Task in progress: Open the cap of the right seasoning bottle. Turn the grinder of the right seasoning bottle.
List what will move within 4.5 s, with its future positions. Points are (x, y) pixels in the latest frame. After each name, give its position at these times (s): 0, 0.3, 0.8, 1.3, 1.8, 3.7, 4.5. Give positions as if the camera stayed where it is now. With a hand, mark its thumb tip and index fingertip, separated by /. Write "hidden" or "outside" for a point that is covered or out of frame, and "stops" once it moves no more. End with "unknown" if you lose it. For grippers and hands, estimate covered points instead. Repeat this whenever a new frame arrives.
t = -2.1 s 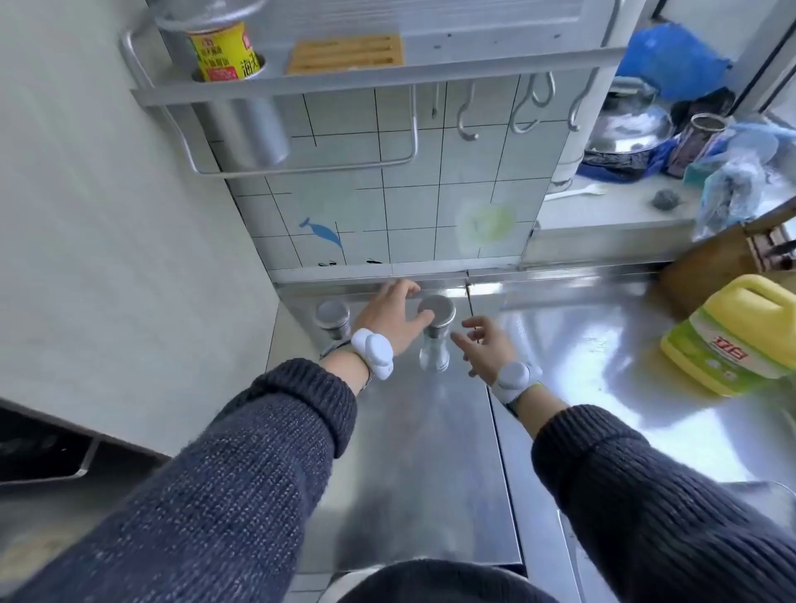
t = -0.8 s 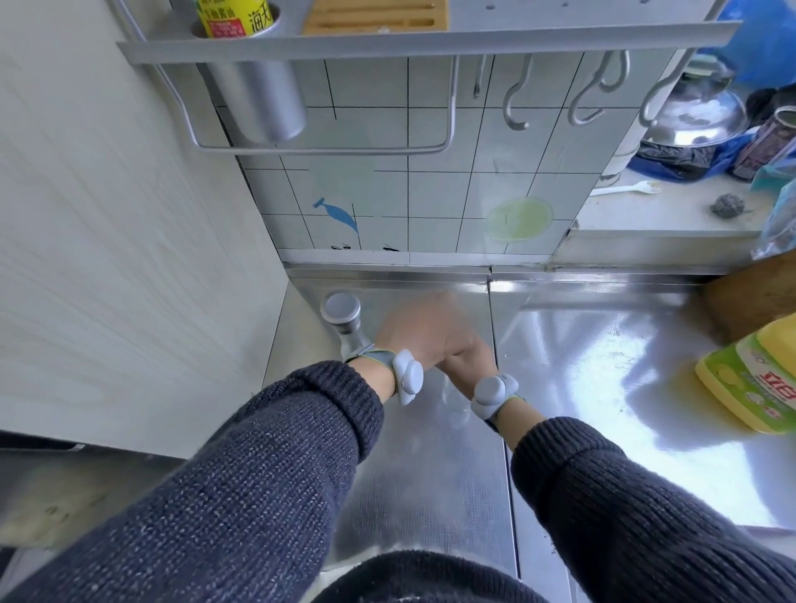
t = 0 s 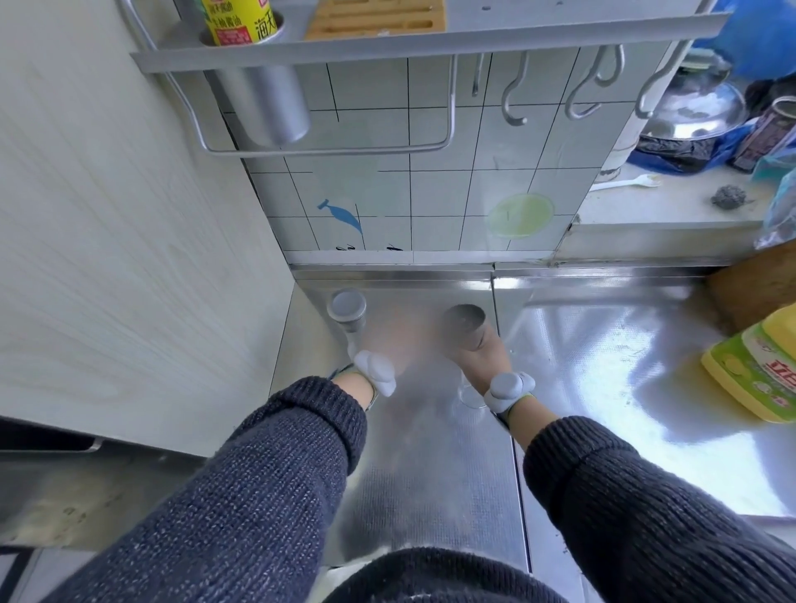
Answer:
glass and steel grinder bottle: (466, 348) (463, 346) (448, 351) (437, 358) (442, 357) (464, 355) (453, 358)
round steel cap: hidden (412, 402) (422, 423) (422, 443) stops
left hand: (432, 315)/(413, 344) (437, 396)/(401, 403) (407, 416)/(418, 424) (409, 423)/(409, 414) (411, 396)/(404, 397) (450, 335)/(451, 342) (444, 349)/(462, 346)
right hand: (444, 352)/(452, 331) (439, 349)/(452, 333) (427, 358)/(436, 336) (418, 370)/(426, 345) (422, 367)/(431, 343) (446, 362)/(452, 363) (429, 373)/(433, 350)

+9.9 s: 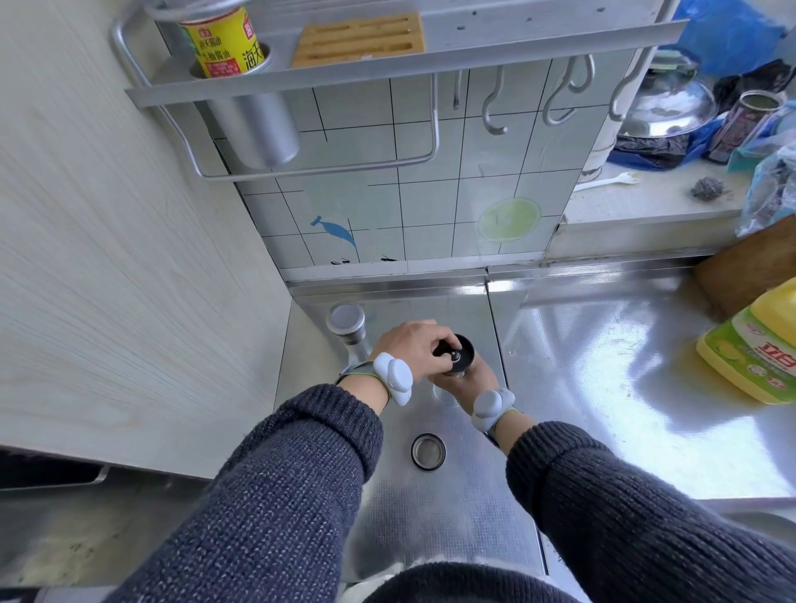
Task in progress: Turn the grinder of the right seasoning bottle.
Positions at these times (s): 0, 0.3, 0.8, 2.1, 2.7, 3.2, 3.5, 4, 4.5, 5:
glass and steel grinder bottle: (454, 364) (455, 364) (455, 364) (454, 365) (454, 365) (454, 365) (454, 365) (454, 366) (453, 365) (431, 361)
left hand: (449, 359)/(459, 349) (455, 355)/(446, 349) (454, 354)/(444, 353) (449, 347)/(446, 351) (452, 358)/(462, 353) (448, 357)/(458, 350) (456, 357)/(446, 349) (453, 347)/(445, 350) (453, 347)/(441, 353) (459, 316)/(433, 294)
right hand: (430, 375)/(432, 357) (429, 374)/(433, 359) (429, 373)/(435, 360) (432, 379)/(438, 354) (433, 379)/(438, 353) (434, 378)/(434, 355) (434, 377)/(436, 358) (432, 378)/(438, 355) (435, 381)/(439, 356) (408, 352)/(410, 349)

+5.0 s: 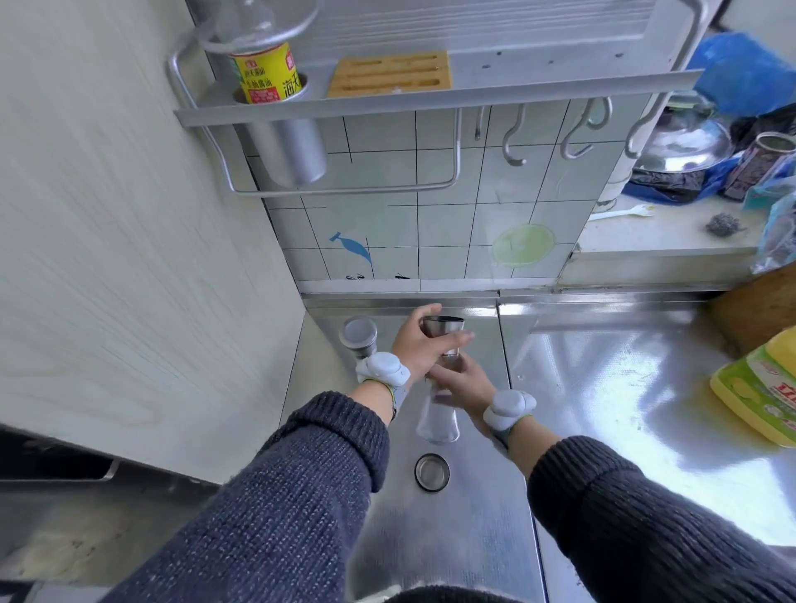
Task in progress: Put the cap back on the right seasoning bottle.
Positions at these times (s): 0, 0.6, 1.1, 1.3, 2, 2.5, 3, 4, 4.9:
glass and steel grinder bottle: (440, 379) (440, 374) (439, 393) (438, 382) (442, 383) (451, 367) stops
left hand: (470, 336)/(446, 314) (458, 333)/(443, 344) (447, 337)/(450, 355) (460, 343)/(444, 358) (462, 338)/(444, 340) (482, 356)/(456, 335) (474, 379)/(461, 337) (458, 375)/(453, 327) (376, 343)/(359, 321)
right hand: (418, 369)/(420, 366) (420, 380)/(427, 387) (408, 383)/(418, 394) (417, 385)/(426, 385) (418, 384)/(424, 384) (432, 379)/(438, 363) (447, 388)/(454, 364) (496, 368)/(471, 340) (369, 386)/(387, 342)

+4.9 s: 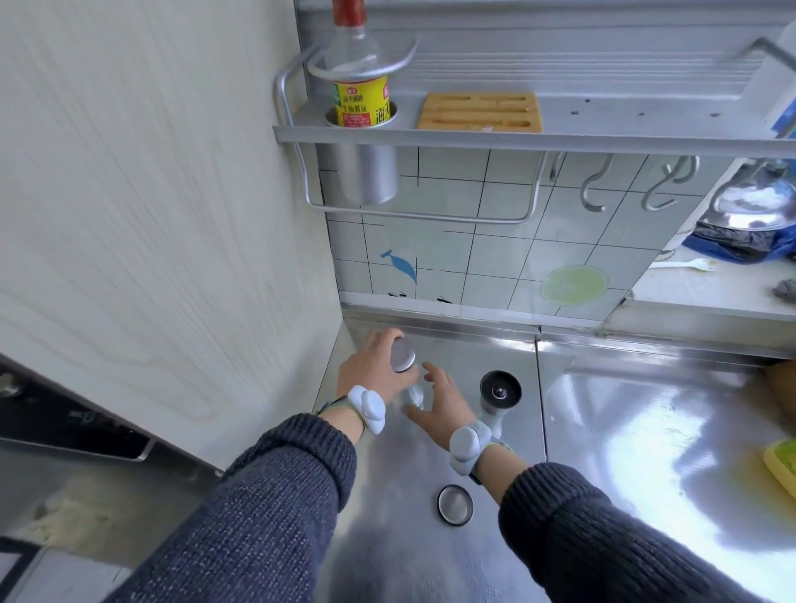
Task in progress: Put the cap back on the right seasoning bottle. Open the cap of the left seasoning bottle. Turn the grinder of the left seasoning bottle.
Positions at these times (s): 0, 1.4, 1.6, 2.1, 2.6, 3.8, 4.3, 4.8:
glass and steel grinder bottle: (409, 379) (419, 396) stops
round steel cap: (400, 354) (383, 488) stops
left hand: (419, 365)/(403, 340) (376, 488)/(382, 474) (378, 479)/(387, 471) (375, 479)/(379, 467) (417, 367)/(419, 360) (419, 389)/(420, 382) (421, 382)/(416, 381) (420, 391)/(427, 381)
right hand: (405, 407)/(426, 364) (403, 408)/(412, 386) (401, 412)/(410, 390) (396, 410)/(411, 385) (404, 410)/(413, 377) (404, 401)/(425, 384) stops

